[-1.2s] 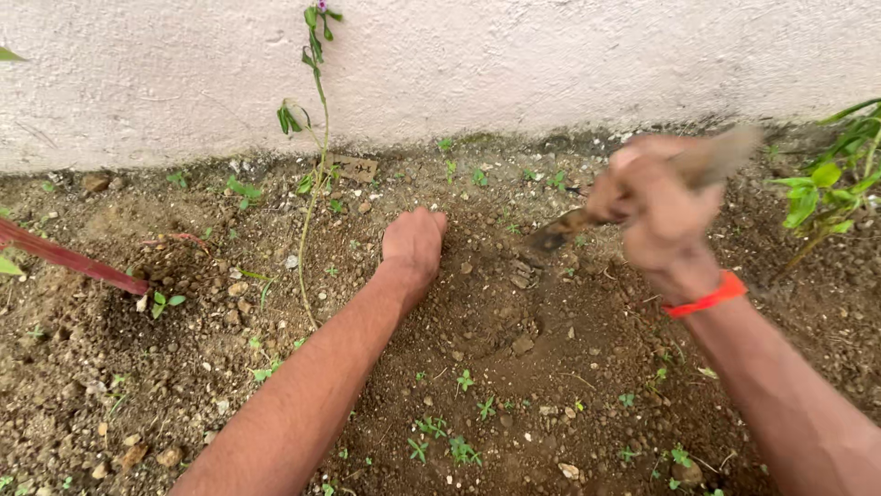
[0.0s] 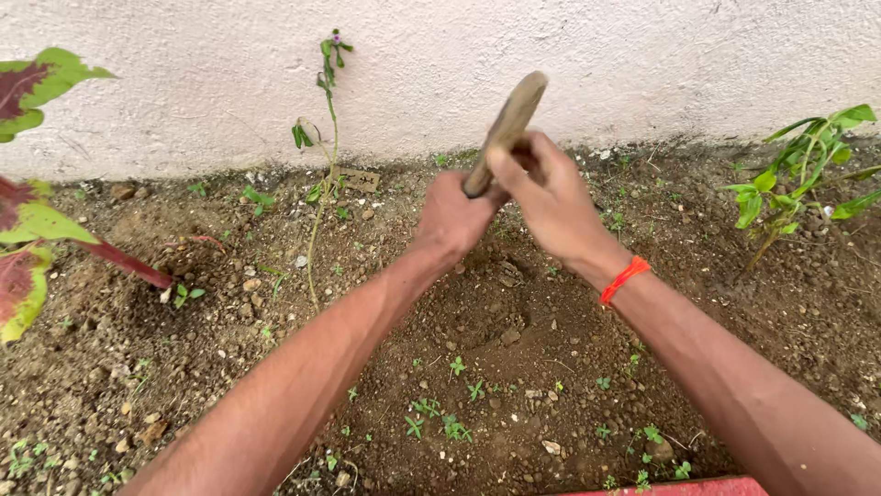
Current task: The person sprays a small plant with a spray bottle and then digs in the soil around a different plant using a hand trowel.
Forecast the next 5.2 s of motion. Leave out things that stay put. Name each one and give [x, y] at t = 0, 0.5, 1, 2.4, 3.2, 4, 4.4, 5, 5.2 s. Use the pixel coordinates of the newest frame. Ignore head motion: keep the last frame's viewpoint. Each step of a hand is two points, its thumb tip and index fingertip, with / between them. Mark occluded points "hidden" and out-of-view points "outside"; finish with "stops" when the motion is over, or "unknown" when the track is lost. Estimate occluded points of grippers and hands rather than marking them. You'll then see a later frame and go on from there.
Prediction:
wooden-handled hand trowel: [483, 171] [421, 176] [392, 172] [385, 176] [390, 176] stops
left hand: [502, 189]/[494, 212] [446, 188]/[428, 208] [427, 182]/[414, 198] [420, 185]/[403, 207] [424, 188]/[407, 210] stops
right hand: [500, 154]/[496, 136] [496, 296]/[498, 275] [515, 287]/[511, 283] [488, 319]/[508, 280] [510, 350]/[507, 325] [522, 323]/[495, 311] [477, 341]/[475, 301] [509, 306]/[496, 299] [493, 301]/[485, 286]

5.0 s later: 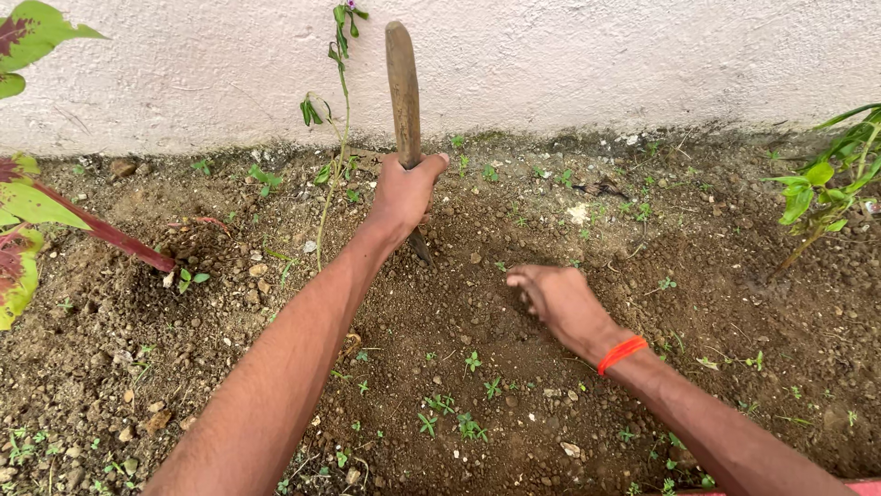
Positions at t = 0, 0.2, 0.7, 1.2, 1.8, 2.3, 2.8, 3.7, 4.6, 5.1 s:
wooden-handled hand trowel: [409, 145] [409, 146] [408, 145] [407, 145] [404, 148] [438, 143] [419, 140] stops
left hand: [443, 159]/[424, 183] [444, 159]/[425, 185] [443, 159]/[425, 184] [443, 159]/[424, 183] [443, 160]/[426, 182] [463, 157]/[446, 184] [450, 155]/[431, 178] stops
right hand: [527, 289]/[512, 281] [510, 284]/[502, 267] [497, 335]/[494, 303] [478, 302]/[519, 256] [471, 294]/[500, 253] [458, 337]/[459, 319] [476, 359]/[486, 348] [502, 312]/[526, 270] [445, 314]/[459, 272] [478, 366]/[464, 360]

